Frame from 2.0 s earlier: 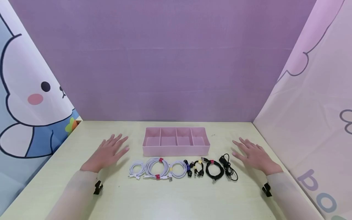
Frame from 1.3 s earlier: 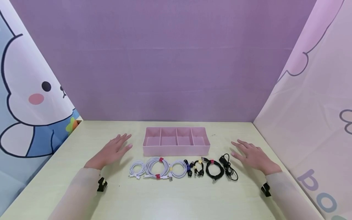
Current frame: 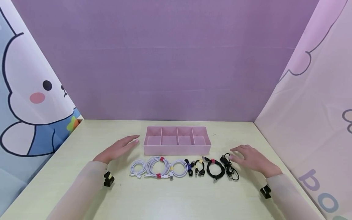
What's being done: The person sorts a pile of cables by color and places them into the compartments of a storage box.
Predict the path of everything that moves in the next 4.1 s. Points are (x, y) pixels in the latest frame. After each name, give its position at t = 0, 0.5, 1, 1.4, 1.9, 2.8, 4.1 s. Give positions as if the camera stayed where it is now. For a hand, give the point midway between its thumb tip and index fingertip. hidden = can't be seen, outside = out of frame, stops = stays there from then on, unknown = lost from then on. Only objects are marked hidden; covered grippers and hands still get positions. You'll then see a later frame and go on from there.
right hand: (230, 154) (229, 157) (228, 160) (227, 162) (227, 165) stops

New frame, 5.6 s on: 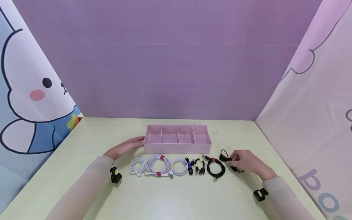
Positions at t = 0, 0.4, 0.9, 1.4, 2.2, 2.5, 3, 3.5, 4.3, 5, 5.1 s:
thin black bundled cable: (231, 162) (231, 161) (229, 157) (228, 154) (224, 148) (224, 147) (222, 144) (219, 142) (215, 138) (211, 135) (211, 135)
right hand: (228, 163) (227, 162) (226, 158) (226, 153) (222, 149) (222, 148) (220, 145) (217, 143) (213, 139) (210, 136) (209, 135)

